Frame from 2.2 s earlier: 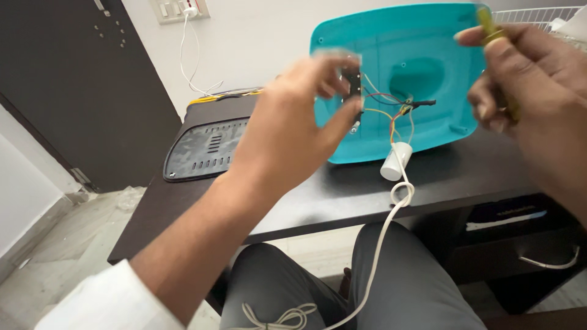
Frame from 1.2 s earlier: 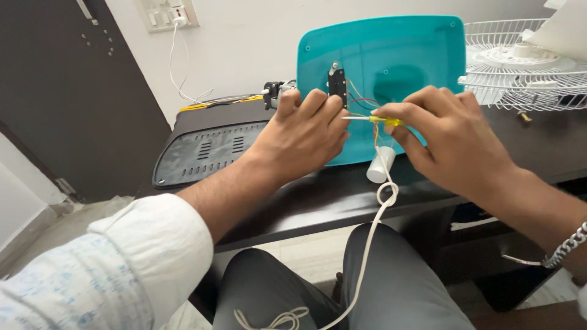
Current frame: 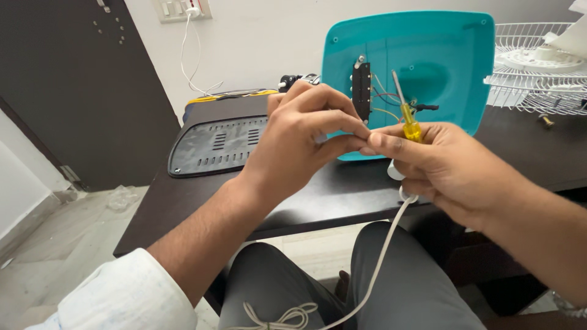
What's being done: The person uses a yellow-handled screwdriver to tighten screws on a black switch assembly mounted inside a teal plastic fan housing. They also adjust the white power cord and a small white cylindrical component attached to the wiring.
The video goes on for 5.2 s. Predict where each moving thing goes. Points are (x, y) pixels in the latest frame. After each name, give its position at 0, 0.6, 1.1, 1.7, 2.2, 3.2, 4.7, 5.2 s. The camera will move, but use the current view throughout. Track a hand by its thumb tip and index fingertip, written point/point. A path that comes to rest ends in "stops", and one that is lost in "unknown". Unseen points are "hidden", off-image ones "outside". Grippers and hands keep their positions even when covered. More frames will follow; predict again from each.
yellow-handled screwdriver: (409, 119) (403, 141) (380, 129) (381, 123) (379, 124) (378, 120) (381, 124) (380, 127)
left hand: (363, 147)/(363, 136) (349, 126)/(343, 111) (349, 124)/(346, 117) (350, 124)/(349, 117) (349, 125)/(348, 117) (351, 123)/(349, 116) (353, 136)/(351, 111) (348, 136)/(350, 113)
right hand: (380, 136)/(366, 150) (397, 156)/(406, 138) (370, 140)/(383, 126) (365, 140)/(384, 125) (365, 140)/(384, 126) (365, 135)/(383, 123) (368, 134)/(388, 125) (370, 138)/(377, 122)

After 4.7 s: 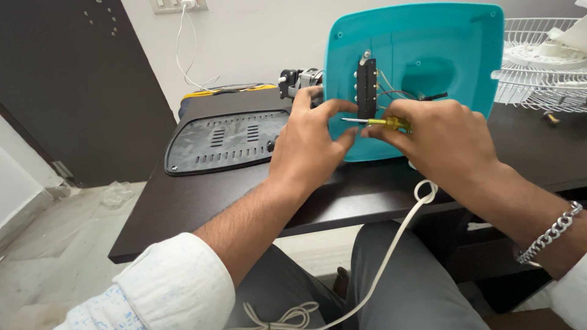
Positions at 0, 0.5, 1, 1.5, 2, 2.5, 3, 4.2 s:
yellow-handled screwdriver: (382, 122) (382, 126) (378, 126) (380, 126) (376, 127) (377, 119) (422, 139) (411, 146)
left hand: (354, 134)/(352, 108) (349, 134)/(351, 110) (347, 134)/(351, 110) (349, 135)/(352, 110) (346, 136)/(351, 111) (347, 135)/(350, 108) (361, 138)/(356, 114) (364, 139)/(360, 126)
right hand: (369, 133)/(389, 123) (371, 137)/(378, 120) (367, 135)/(377, 119) (371, 136)/(378, 119) (367, 135)/(385, 123) (366, 132)/(384, 115) (413, 148)/(409, 124) (407, 163)/(390, 138)

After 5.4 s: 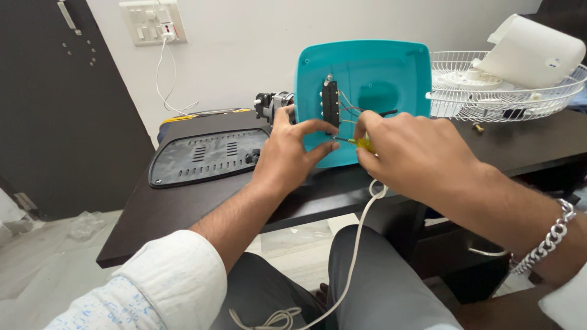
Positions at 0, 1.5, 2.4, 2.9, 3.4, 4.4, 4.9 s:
yellow-handled screwdriver: (362, 143) (362, 147) (361, 153) (363, 152) (365, 147) (345, 142) (341, 142)
left hand: (337, 149)/(333, 129) (320, 151)/(322, 125) (333, 149)/(320, 127) (333, 148)/(321, 125) (331, 144)/(331, 136) stops
right hand: (362, 149)/(366, 139) (352, 155)/(349, 141) (346, 150)/(360, 145) (347, 149)/(357, 144) (335, 146)/(352, 144) (359, 163)/(342, 146) (362, 164)/(340, 150)

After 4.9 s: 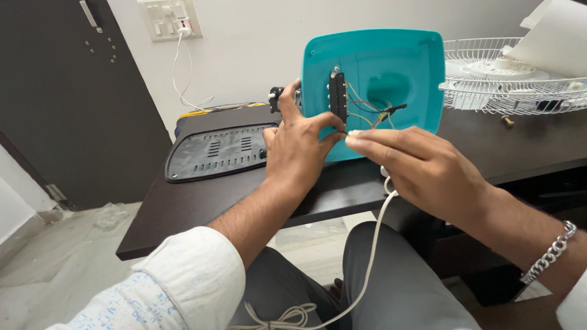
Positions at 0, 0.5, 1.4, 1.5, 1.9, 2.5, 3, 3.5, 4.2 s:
yellow-handled screwdriver: (355, 136) (360, 136) (353, 139) (354, 142) (353, 147) (348, 149) (342, 149) (355, 144) (361, 145)
right hand: (377, 159)/(353, 144) (373, 156)/(361, 136) (376, 162)/(353, 147) (373, 165)/(352, 153) (364, 167)/(353, 165) (354, 172)/(349, 162) (359, 173)/(343, 170) (375, 157)/(366, 151) (357, 164)/(363, 143)

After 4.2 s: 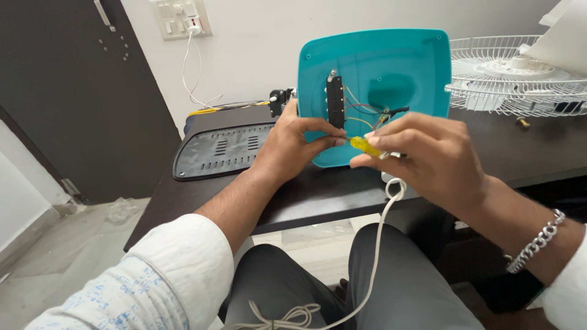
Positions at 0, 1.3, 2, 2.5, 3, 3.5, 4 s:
yellow-handled screwdriver: (364, 146) (360, 145) (380, 143) (376, 150) (377, 147) (362, 145) (367, 138)
right hand: (359, 165)/(365, 143) (370, 166)/(358, 162) (388, 161)/(408, 144) (381, 163)/(402, 151) (380, 161)/(399, 146) (362, 164)/(349, 131) (379, 153)/(362, 117)

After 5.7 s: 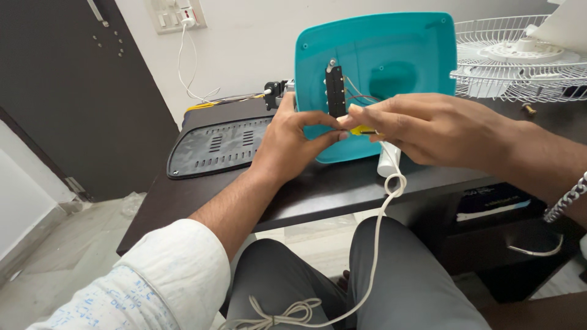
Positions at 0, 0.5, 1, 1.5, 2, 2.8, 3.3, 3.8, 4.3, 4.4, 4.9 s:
yellow-handled screwdriver: (363, 130) (363, 137) (371, 131) (371, 139) (366, 134) (362, 133) (356, 140) (364, 140) (361, 140) (360, 137) (371, 131)
right hand: (385, 137)/(355, 109) (390, 145)/(370, 135) (395, 138)/(392, 126) (389, 148)/(393, 136) (387, 148)/(379, 138) (379, 152)/(372, 141) (378, 162)/(365, 157) (373, 157)/(365, 144) (368, 162)/(369, 151) (366, 159)/(369, 146) (386, 144)/(372, 122)

